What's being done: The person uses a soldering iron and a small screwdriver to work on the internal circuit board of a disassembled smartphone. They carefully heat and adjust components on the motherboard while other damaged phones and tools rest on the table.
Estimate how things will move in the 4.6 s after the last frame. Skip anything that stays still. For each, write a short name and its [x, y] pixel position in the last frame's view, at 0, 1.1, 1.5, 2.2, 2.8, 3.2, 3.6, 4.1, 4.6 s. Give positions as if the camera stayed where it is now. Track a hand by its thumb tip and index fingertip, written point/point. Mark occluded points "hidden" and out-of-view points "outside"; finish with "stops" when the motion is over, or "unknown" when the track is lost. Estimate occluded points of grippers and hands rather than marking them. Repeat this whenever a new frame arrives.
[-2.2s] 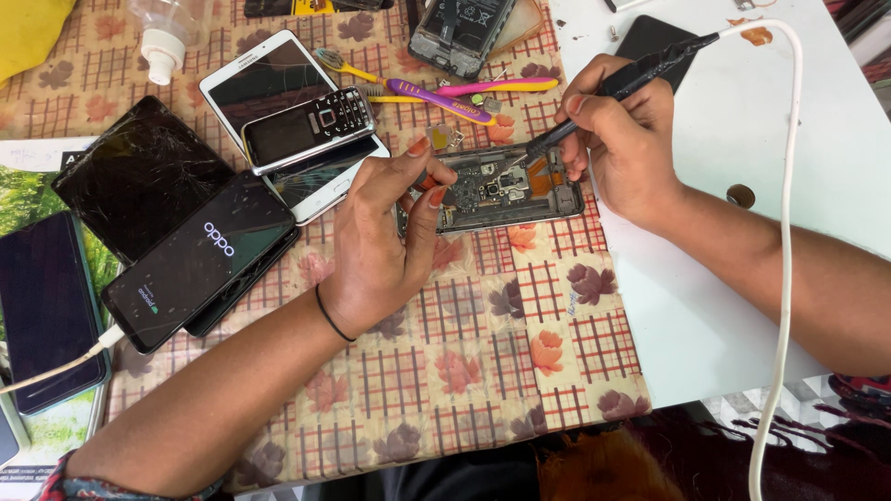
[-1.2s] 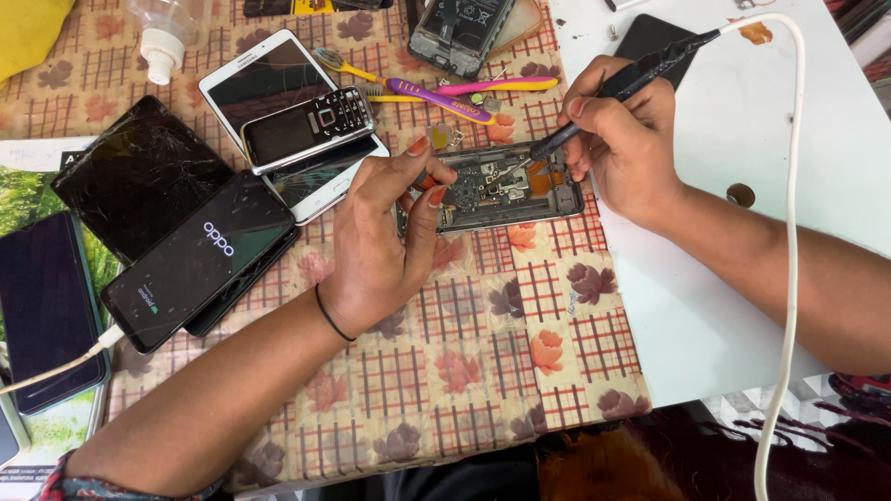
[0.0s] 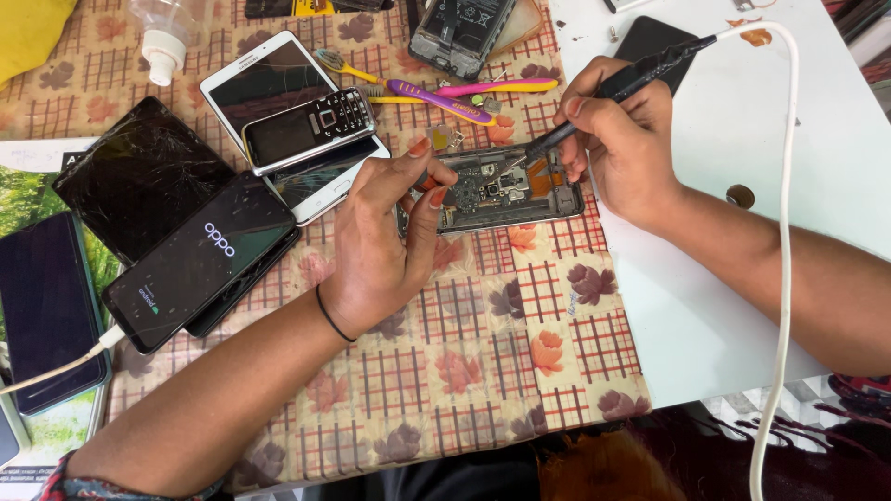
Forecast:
right hand: [580, 103]/[575, 121] [578, 103]/[571, 121] [584, 101]/[578, 116] [579, 101]/[573, 117] [586, 97]/[581, 114] [588, 94]/[581, 110] [591, 88]/[584, 104] [590, 87]/[583, 105] [582, 90]/[573, 108]

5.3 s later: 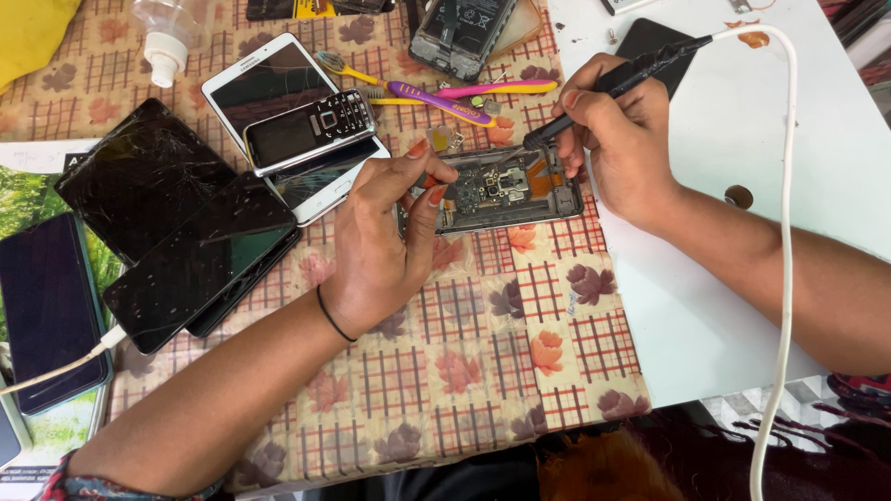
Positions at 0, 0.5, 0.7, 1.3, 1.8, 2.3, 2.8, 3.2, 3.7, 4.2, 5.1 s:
black soldering iron with white cord: [606, 85] [605, 85] [602, 86] [609, 82] [604, 86] [612, 82] [619, 78] [620, 77] [620, 77] [633, 76] [638, 76]
small orange and black screwdriver: [425, 182] [424, 182] [424, 182] [423, 182] [423, 182] [423, 182] [421, 184] [428, 196] [422, 183] [433, 198] [433, 200]
left hand: [439, 193]/[416, 155] [438, 192]/[415, 154] [440, 192]/[417, 154] [436, 193]/[415, 151] [437, 192]/[416, 148] [435, 195]/[416, 146] [431, 193]/[421, 156] [441, 202]/[444, 182] [438, 191]/[427, 157] [450, 207]/[432, 174] [452, 203]/[439, 175]
right hand: [576, 95]/[569, 113] [576, 96]/[570, 114] [573, 97]/[566, 116] [579, 93]/[572, 111] [574, 97]/[568, 114] [583, 93]/[574, 111] [594, 82]/[587, 98] [593, 83]/[586, 99] [596, 82]/[587, 100] [612, 80]/[604, 95] [618, 84]/[610, 103]

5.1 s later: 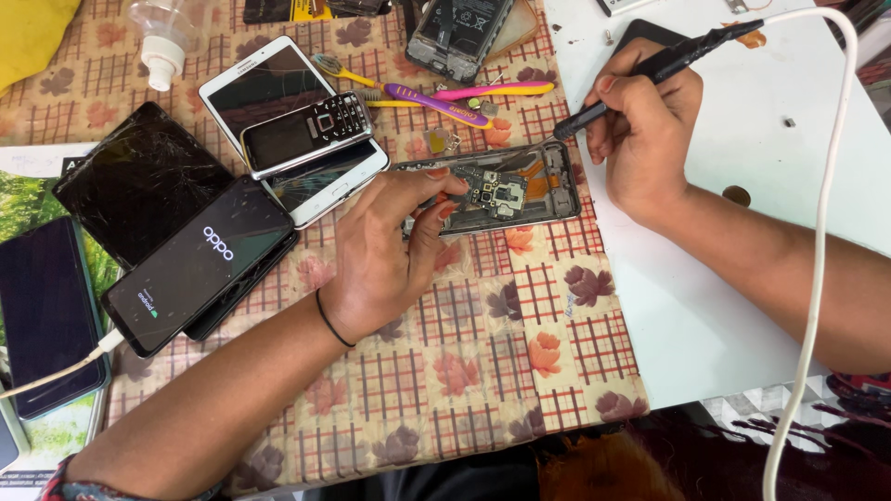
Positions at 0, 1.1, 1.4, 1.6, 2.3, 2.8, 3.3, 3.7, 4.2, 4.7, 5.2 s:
black soldering iron with white cord: [639, 74] [647, 71] [648, 70] [648, 68] [651, 63] stops
smartphone circuit board: [484, 188] [488, 183] [481, 182] [476, 182] [472, 183] [466, 186] [468, 187] [476, 182] [478, 179] [475, 168] [474, 169]
small orange and black screwdriver: [433, 200] hidden hidden hidden [424, 213] [427, 217] [401, 195] [418, 217] [421, 230] [417, 224] [412, 198]
left hand: [452, 203]/[438, 175] [456, 258]/[471, 249] [467, 241]/[469, 225] [455, 237]/[458, 225] [444, 200]/[435, 189] [452, 211]/[444, 202] [421, 184]/[412, 171] [432, 207]/[430, 200] [456, 224]/[434, 204] [449, 211]/[430, 200] [433, 194]/[423, 175]
right hand: [619, 83]/[610, 101] [625, 72]/[617, 89] [626, 70]/[618, 87] [628, 70]/[619, 87] [635, 59]/[628, 76] stops

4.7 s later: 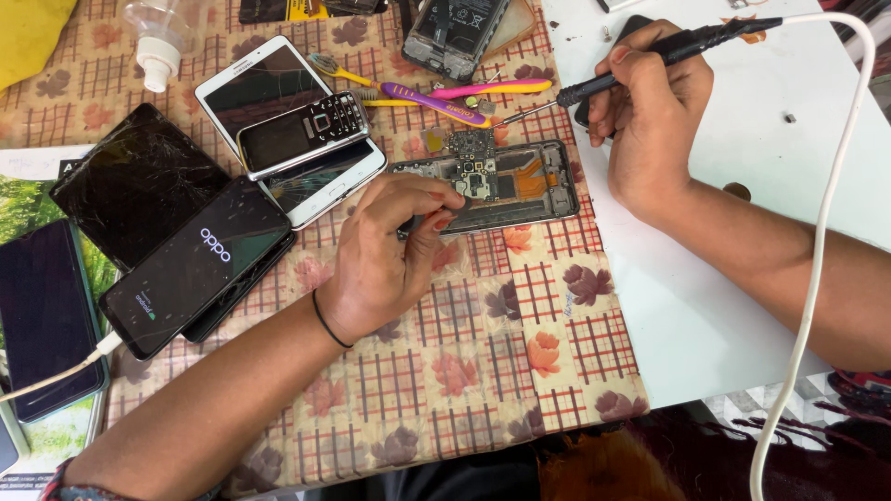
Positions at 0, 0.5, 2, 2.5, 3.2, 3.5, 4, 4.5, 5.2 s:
black soldering iron with white cord: [647, 54] [648, 55] [622, 74] stops
small orange and black screwdriver: [414, 223] [408, 196] stops
left hand: [445, 210]/[426, 198] [430, 193]/[419, 174] [429, 187]/[420, 133] stops
right hand: [629, 53]/[624, 74] [628, 54]/[622, 73] [606, 83]/[601, 105] [604, 81]/[602, 99] [606, 80]/[602, 96] [607, 78]/[604, 93] [609, 77]/[604, 91] [602, 81]/[600, 103] [604, 81]/[600, 99]

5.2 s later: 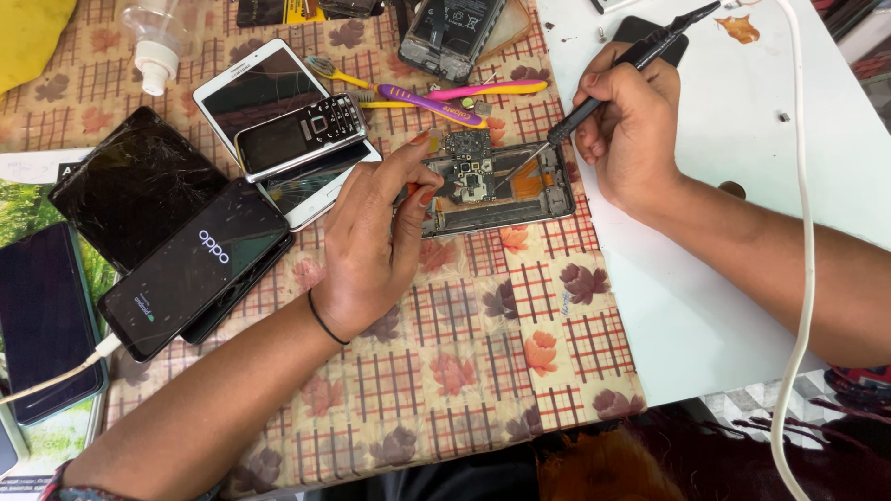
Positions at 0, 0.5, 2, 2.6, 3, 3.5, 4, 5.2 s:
black soldering iron with white cord: [618, 70] [619, 71] [620, 67] [628, 65] [633, 50] [617, 37] [616, 24] [631, 73]
right hand: [602, 79]/[598, 97] [603, 80]/[601, 101] [604, 77]/[599, 91] [610, 64]/[610, 84] [628, 36]/[621, 56] [617, 21]/[584, 54] [598, 27]/[586, 36] [598, 90]/[593, 106]

